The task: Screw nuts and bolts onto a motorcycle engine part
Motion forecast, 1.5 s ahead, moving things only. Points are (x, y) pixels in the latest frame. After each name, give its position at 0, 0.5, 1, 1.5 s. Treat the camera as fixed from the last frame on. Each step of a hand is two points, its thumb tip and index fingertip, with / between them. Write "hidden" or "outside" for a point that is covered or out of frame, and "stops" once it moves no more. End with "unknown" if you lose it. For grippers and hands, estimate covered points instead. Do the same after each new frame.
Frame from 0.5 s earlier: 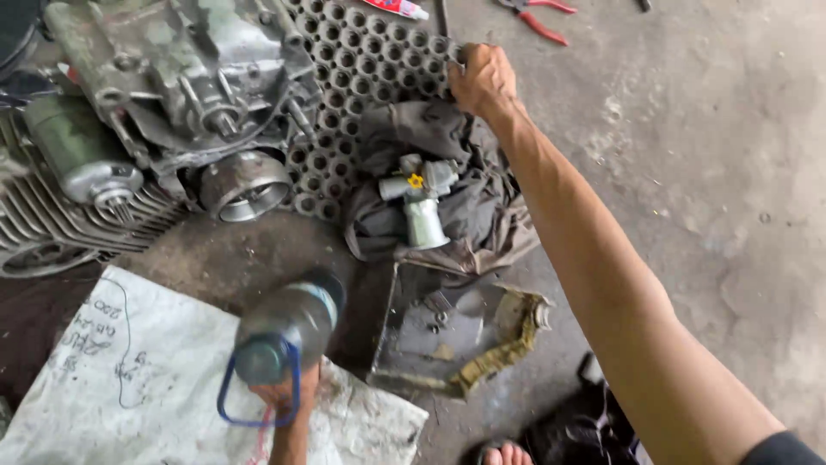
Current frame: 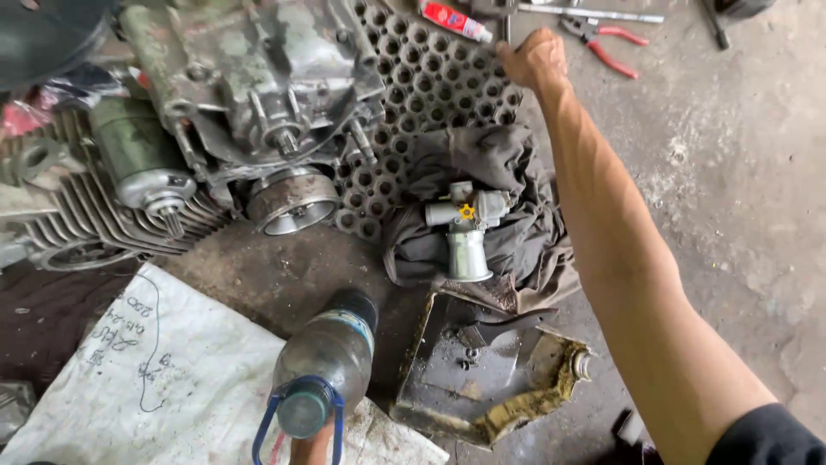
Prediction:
clear plastic bottle with blue handle: (325, 358) (349, 346) (324, 342) outside
dark T-handle socket wrench: (506, 19) (552, 4) outside hidden
left hand: (322, 396)/(307, 414) (296, 377)/(284, 389) (318, 368)/(311, 373) outside
right hand: (506, 51)/(518, 68) (592, 25)/(604, 49) outside unknown

